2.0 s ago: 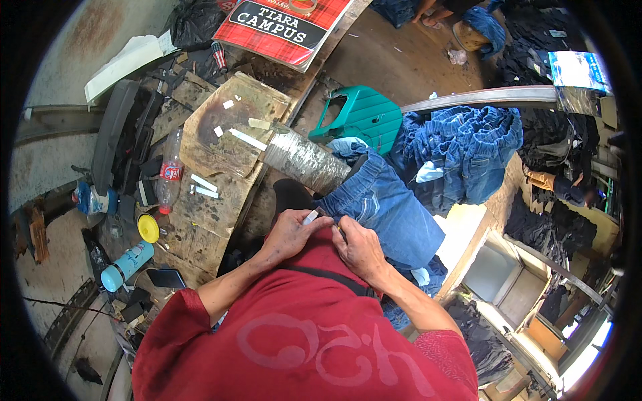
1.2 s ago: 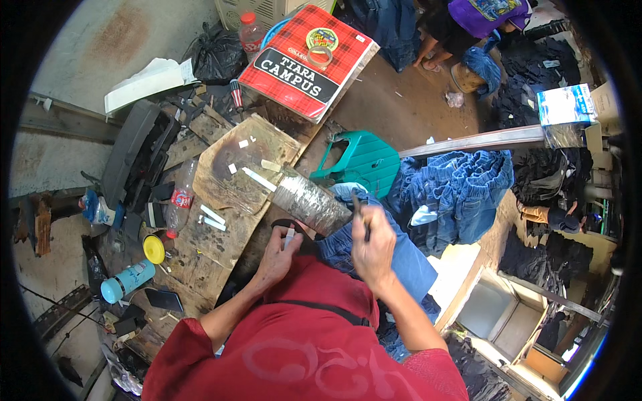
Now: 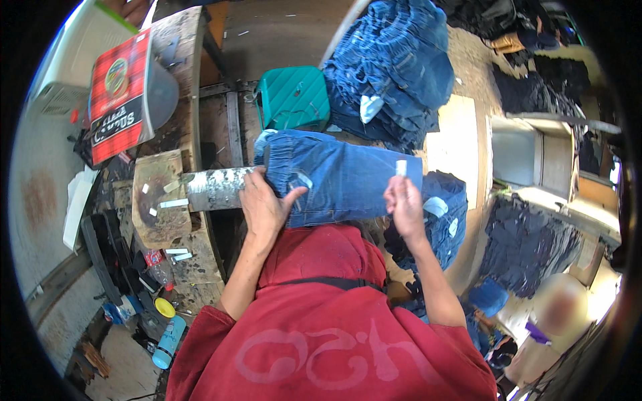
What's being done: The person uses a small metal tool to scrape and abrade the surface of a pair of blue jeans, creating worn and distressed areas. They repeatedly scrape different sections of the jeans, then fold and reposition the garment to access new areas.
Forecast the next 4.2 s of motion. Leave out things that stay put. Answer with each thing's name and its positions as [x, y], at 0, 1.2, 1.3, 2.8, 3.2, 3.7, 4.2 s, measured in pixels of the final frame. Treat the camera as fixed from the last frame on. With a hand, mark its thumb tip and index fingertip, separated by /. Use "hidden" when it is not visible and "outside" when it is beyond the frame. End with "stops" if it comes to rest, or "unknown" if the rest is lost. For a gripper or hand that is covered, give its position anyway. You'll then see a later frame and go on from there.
blue jeans with elastic waistband: [339, 180] [318, 180] [322, 179] [337, 162] [334, 155] [335, 156] [326, 155]
small white-handled scraping blade: [401, 170] [439, 194] [443, 196] [335, 199] [327, 201] [316, 203] [299, 197]
left hand: [298, 189]/[265, 172] [232, 198]/[220, 192] [239, 196]/[223, 186] [336, 146]/[313, 142] [334, 149]/[327, 125] [330, 151]/[304, 146] [324, 127]/[322, 119]
right hand: [398, 176]/[387, 189] [424, 186]/[419, 183] [431, 187]/[426, 184] [330, 199]/[336, 194] [323, 199]/[332, 189] [313, 200]/[317, 189] [300, 193]/[300, 183]

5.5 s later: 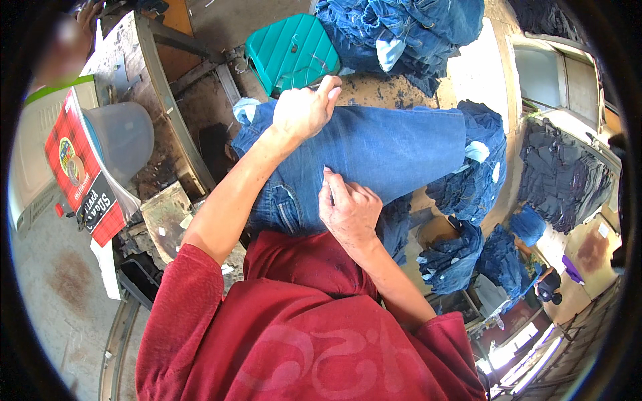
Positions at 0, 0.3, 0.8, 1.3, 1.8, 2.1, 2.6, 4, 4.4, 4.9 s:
small white-handled scraping blade: [330, 187] [340, 218] [334, 192] [344, 201] [340, 201] [338, 202] [410, 210] [333, 186] [333, 190] [340, 217]
left hand: [339, 93]/[335, 83] [337, 93]/[335, 83] [337, 91]/[334, 83] [337, 91]/[333, 83] [337, 91]/[333, 84] [338, 90]/[332, 83] [344, 99]/[332, 81] [343, 104]/[316, 104] stops
right hand: [329, 185]/[328, 172] [338, 210]/[337, 198] [333, 191]/[331, 180] [338, 195]/[338, 186] [334, 190]/[333, 180] [332, 192]/[331, 184] [405, 208]/[406, 198] [332, 180]/[331, 173] [330, 186]/[330, 182] [337, 211]/[336, 209]

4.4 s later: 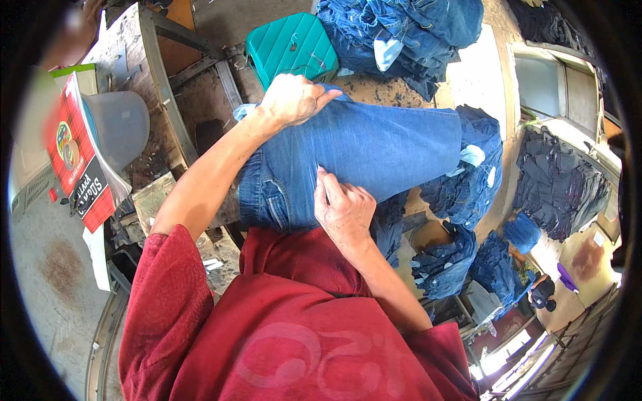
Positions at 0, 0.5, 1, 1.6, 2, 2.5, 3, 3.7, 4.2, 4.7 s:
blue jeans with elastic waistband: [348, 155] [347, 158] [363, 158] [361, 150] [362, 147] [365, 146] [363, 146] [367, 151] [371, 155] [366, 151]
small white-handled scraping blade: [324, 185] [330, 214] [398, 213] [411, 157] [399, 148] [409, 140] [402, 150] [432, 146] [427, 157] [416, 148]
left hand: [338, 97]/[309, 102] [336, 97]/[310, 100] [410, 94]/[385, 92] [413, 94]/[379, 96] [416, 90]/[389, 91] [413, 87]/[390, 90] [412, 84]/[388, 91] [411, 88]/[387, 91] [422, 103]/[386, 110] [409, 87]/[384, 93]
right hand: [322, 182]/[322, 177] [327, 208]/[327, 206] [391, 207]/[393, 200] [408, 153]/[411, 144] [399, 145]/[401, 142] [408, 137]/[408, 130] [400, 149]/[402, 139] [428, 145]/[432, 138] [424, 157]/[428, 150] [415, 147]/[419, 137]

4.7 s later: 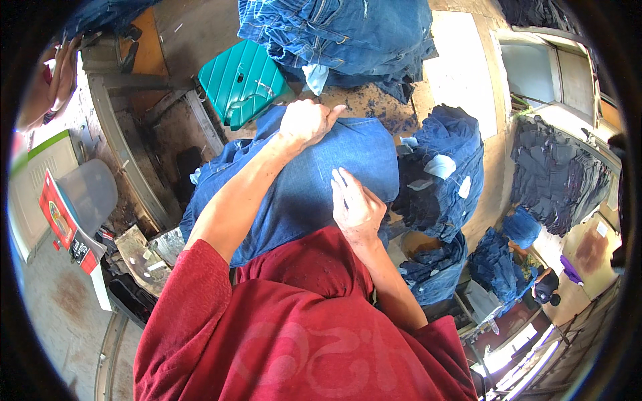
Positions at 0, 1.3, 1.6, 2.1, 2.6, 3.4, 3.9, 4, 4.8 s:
small white-handled scraping blade: [340, 184] hidden [396, 195] [334, 189] [333, 200] [341, 216] [337, 198] [344, 216] [345, 214]
left hand: [342, 111]/[316, 122] [353, 113]/[336, 117] [363, 119]/[340, 123] [351, 115]/[341, 106] [342, 109]/[340, 100] [341, 109]/[340, 101] [343, 108]/[341, 101] stops
right hand: [339, 183]/[342, 173] [380, 195]/[372, 202] [393, 199]/[395, 189] [332, 182]/[333, 176] [333, 195]/[333, 194] [339, 205]/[339, 199] [337, 195]/[337, 194] [342, 205]/[342, 204] [344, 208]/[345, 205]

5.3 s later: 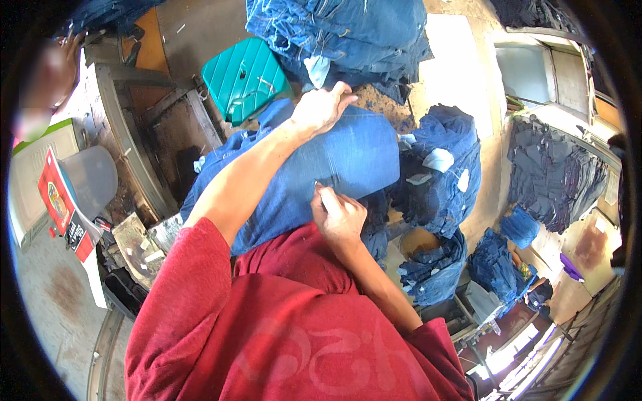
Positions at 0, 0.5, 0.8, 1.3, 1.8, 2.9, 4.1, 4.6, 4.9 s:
small white-handled scraping blade: [321, 197] [323, 200] [323, 195] [325, 200] [324, 194] [373, 192] [353, 174] [355, 176] [366, 173]
left hand: [355, 101]/[345, 91] [352, 99]/[346, 91] [352, 99]/[346, 91] [353, 100]/[345, 92] [352, 99]/[344, 92] [312, 153]/[310, 140] [299, 199]/[294, 196] [332, 176]/[334, 172] [333, 179]/[332, 182]
right hand: [320, 196]/[321, 195] [324, 199]/[324, 197] [323, 193]/[323, 195] [324, 195]/[326, 196] [320, 195]/[325, 199] [361, 184]/[372, 178] [341, 176]/[343, 177] [343, 174]/[343, 175] [352, 166]/[358, 176]

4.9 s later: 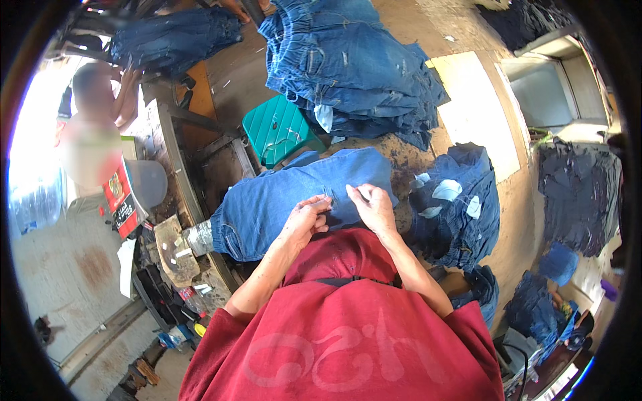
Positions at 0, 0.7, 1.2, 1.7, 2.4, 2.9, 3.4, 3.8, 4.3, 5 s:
small white-handled scraping blade: [361, 195] [349, 206] [357, 205] [358, 202] [346, 211] [353, 207] [355, 207] [357, 207] [340, 189] [341, 192]
left hand: [330, 198]/[330, 201] [323, 203]/[325, 207] [318, 204]/[321, 208] [320, 204]/[325, 210] [324, 208]/[326, 211] [315, 206]/[321, 210] [320, 207]/[324, 214] [320, 204]/[323, 210] [325, 210]/[331, 212] [335, 225]/[323, 217]
right hand: [346, 188]/[356, 199] [334, 202]/[339, 210] [341, 203]/[339, 207] [341, 204]/[337, 212] [334, 211]/[335, 216] [339, 208]/[334, 214] [339, 210]/[337, 215] [339, 209]/[339, 214] [328, 199]/[331, 207] [333, 202]/[344, 204]

